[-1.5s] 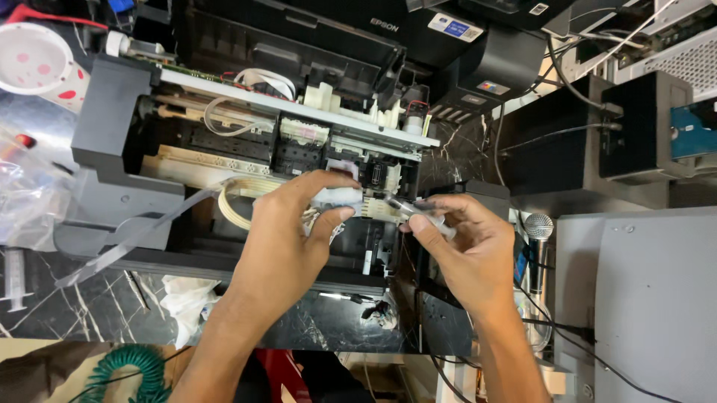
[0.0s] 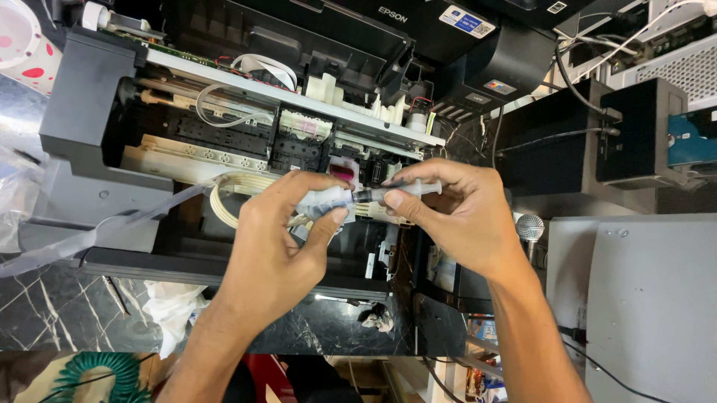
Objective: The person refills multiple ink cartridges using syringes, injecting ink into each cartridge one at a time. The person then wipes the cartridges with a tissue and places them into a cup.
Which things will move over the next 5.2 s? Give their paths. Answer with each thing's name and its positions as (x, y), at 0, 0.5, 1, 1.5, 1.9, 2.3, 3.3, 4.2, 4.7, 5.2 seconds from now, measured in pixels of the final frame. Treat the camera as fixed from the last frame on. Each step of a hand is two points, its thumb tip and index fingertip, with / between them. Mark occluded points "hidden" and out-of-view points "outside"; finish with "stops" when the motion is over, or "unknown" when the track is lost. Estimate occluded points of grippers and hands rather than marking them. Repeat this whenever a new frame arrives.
small clear syringe with dark ink: (394, 191) (390, 182) (378, 182) (375, 186) (376, 186) (377, 187) (378, 184) (410, 173) (440, 190) (439, 198)
cyan ink cartridge: (326, 204) (317, 193) (308, 189) (309, 193) (307, 192) (307, 191) (307, 191) (306, 189) hidden hidden
left hand: (341, 209)/(345, 188) (356, 191)/(347, 171) (347, 185)/(331, 177) (355, 195)/(333, 182) (353, 193)/(332, 184) (351, 194)/(333, 184) (350, 193)/(331, 184) (335, 192)/(326, 170) (342, 227)/(355, 208) (348, 197)/(367, 183)
right hand: (389, 196)/(389, 185) (384, 184)/(407, 181) (407, 190)/(415, 175) (408, 192)/(419, 178) (410, 192)/(421, 175) (412, 192)/(422, 175) (414, 190)/(423, 176) (415, 176)/(409, 168) (447, 196)/(449, 191) (448, 203)/(447, 196)

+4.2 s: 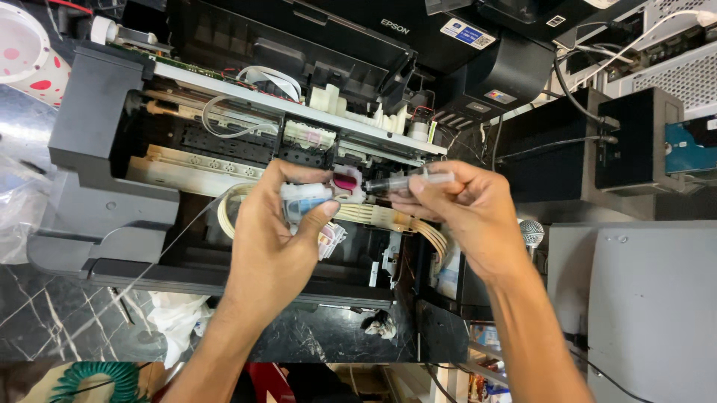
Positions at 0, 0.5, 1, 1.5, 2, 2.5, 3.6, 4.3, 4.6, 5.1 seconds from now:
small clear syringe with dark ink: (408, 182) (438, 199) (437, 207) (457, 193) (454, 194) (456, 193) (414, 186) (408, 185) stops
cyan ink cartridge: (305, 201) hidden hidden hidden (361, 226) stops
magenta ink cartridge: (346, 182) (346, 182) hidden hidden hidden (367, 176) (357, 188) (356, 192) (356, 194) (352, 203)
left hand: (333, 203)/(324, 181) (340, 236)/(353, 217) (346, 206)/(365, 193) (361, 197)/(348, 167) (358, 184)/(361, 203) (365, 192)/(357, 175) (348, 212)/(350, 192) (334, 216)/(347, 192) (346, 211)/(352, 195) (349, 210)/(356, 185)
right hand: (413, 186)/(407, 177) (445, 205)/(447, 200) (445, 212)/(445, 205) (461, 198)/(462, 191) (460, 197)/(459, 194) (462, 201)/(462, 188) (419, 188)/(423, 179) (404, 188)/(412, 181) (407, 189)/(412, 182) (405, 189)/(414, 187)

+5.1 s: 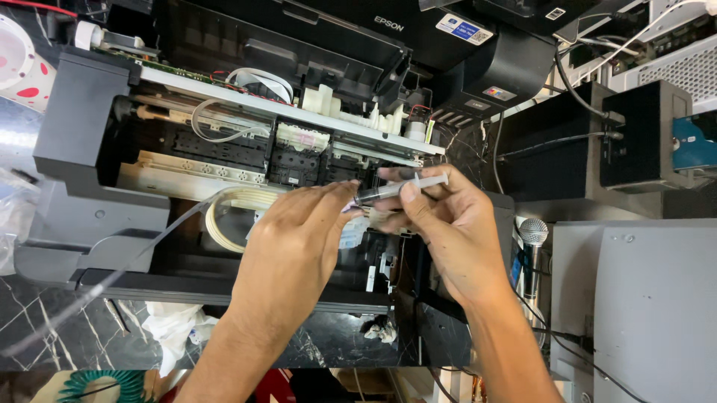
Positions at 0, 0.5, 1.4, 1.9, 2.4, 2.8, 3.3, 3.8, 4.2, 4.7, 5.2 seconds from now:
small clear syringe with dark ink: (401, 188) (405, 196) (397, 200) (402, 202) (397, 204) (397, 203) (399, 203) (401, 201) (411, 190) (410, 191) (432, 182)
magenta ink cartridge: (350, 206) (346, 212) (341, 222) (343, 214) (340, 215) (338, 215) (340, 215) (342, 213) (338, 201) stops
left hand: (347, 213)/(353, 188) (344, 217)/(357, 191) (358, 241)/(368, 202) (373, 219)/(361, 204) (366, 220)/(357, 212) (363, 218)/(356, 212) (362, 218)/(356, 212) (367, 219)/(363, 205) (355, 227)/(344, 138) (354, 226)/(344, 135) (356, 225)/(350, 143)
right hand: (404, 191)/(413, 189) (410, 198)/(409, 191) (403, 206)/(408, 190) (425, 203)/(421, 189) (432, 204)/(428, 198) (429, 199)/(424, 196) (428, 199)/(429, 198) (406, 212)/(420, 175) (413, 195)/(421, 168) (415, 195)/(424, 172) (433, 190)/(449, 157)

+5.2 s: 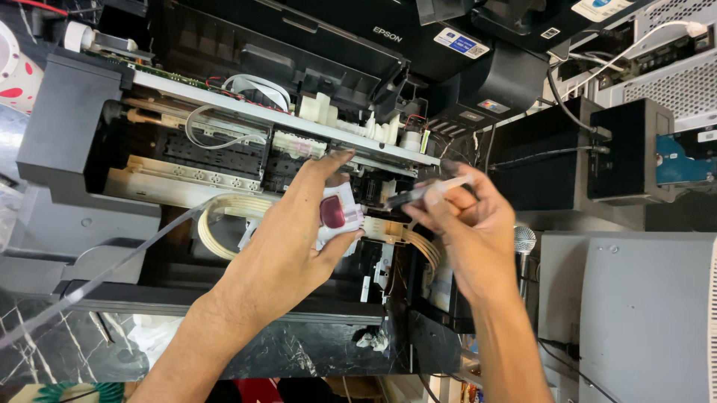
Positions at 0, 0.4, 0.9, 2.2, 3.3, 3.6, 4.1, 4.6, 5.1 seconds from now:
small clear syringe with dark ink: (428, 191) (440, 203) (441, 212) (413, 221) (412, 223) (406, 226) (396, 251) (398, 235) (398, 238)
magenta ink cartridge: (337, 212) (342, 206) (348, 200) (342, 195) stops
yellow-orange ink cartridge: hidden hidden hidden hidden (323, 256) (333, 227) (303, 220) (312, 218) (319, 223)
left hand: (353, 235)/(350, 153) (336, 220)/(351, 207) (309, 240)/(345, 193) (306, 256)/(306, 233) (330, 239)/(339, 208) (335, 226)/(327, 196) (315, 241)/(296, 198) (323, 236)/(306, 188) (338, 243)/(314, 182)
right hand: (429, 200)/(445, 168) (445, 205)/(455, 183) (449, 214)/(459, 191) (416, 224)/(425, 210) (417, 228)/(424, 206) (411, 228)/(420, 210) (395, 262)/(406, 248) (403, 243)/(411, 230) (400, 245)/(404, 233)

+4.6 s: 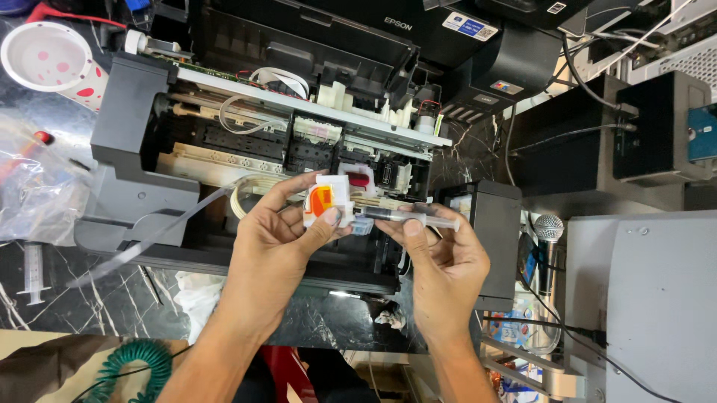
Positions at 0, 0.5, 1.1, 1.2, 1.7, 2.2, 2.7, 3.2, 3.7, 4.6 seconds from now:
small clear syringe with dark ink: (408, 217) (408, 220) (398, 218) (400, 214) (385, 225) stops
yellow-orange ink cartridge: (327, 201) (332, 205) (323, 207) (325, 204) (311, 208) (306, 205) stops
left hand: (336, 216)/(322, 175) (349, 222)/(328, 168) (354, 223)/(333, 175) (359, 225)/(330, 170) (360, 225)/(314, 165) (344, 221)/(305, 161) (342, 221)/(301, 162) stops
right hand: (412, 224)/(421, 212) (409, 226)/(414, 216) (395, 223)/(400, 214) (399, 219)/(405, 211) (387, 234)/(391, 218) (409, 232)/(417, 229) (410, 230)/(416, 231) (413, 228)/(420, 232) (409, 229)/(419, 232) (395, 240)/(414, 206)

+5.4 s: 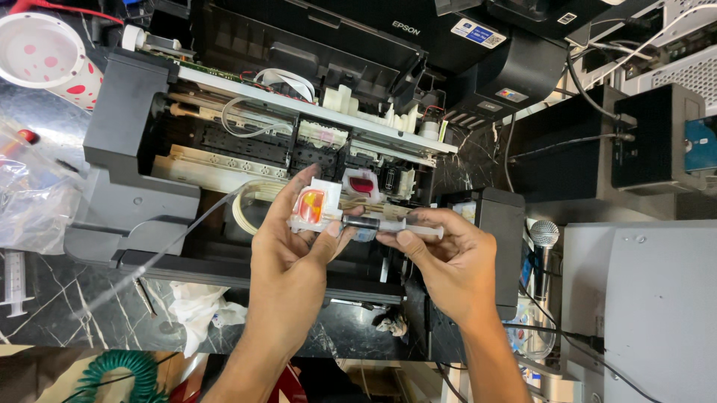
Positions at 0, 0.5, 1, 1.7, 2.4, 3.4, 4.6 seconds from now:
small clear syringe with dark ink: (392, 227) (428, 228) (439, 235) (419, 244) (366, 318) (534, 378) (482, 320)
yellow-orange ink cartridge: (316, 206) (331, 215) (329, 231) (360, 244) (351, 267) hidden hidden
crumpled white tissue: (202, 310) (202, 310) (202, 310) (202, 310) (222, 295) outside (477, 353)
left hand: (340, 225)/(318, 166) (349, 243)/(340, 180) (318, 255)/(326, 226) (354, 253)/(332, 223) (231, 293)/(212, 280) outside/(443, 365) (415, 302)/(441, 274)
right hand: (402, 236)/(406, 224) (434, 240)/(439, 224) (446, 246)/(450, 229) (426, 253)/(429, 241) (360, 326)/(362, 299) (554, 398)/(547, 354) (526, 339)/(508, 308)

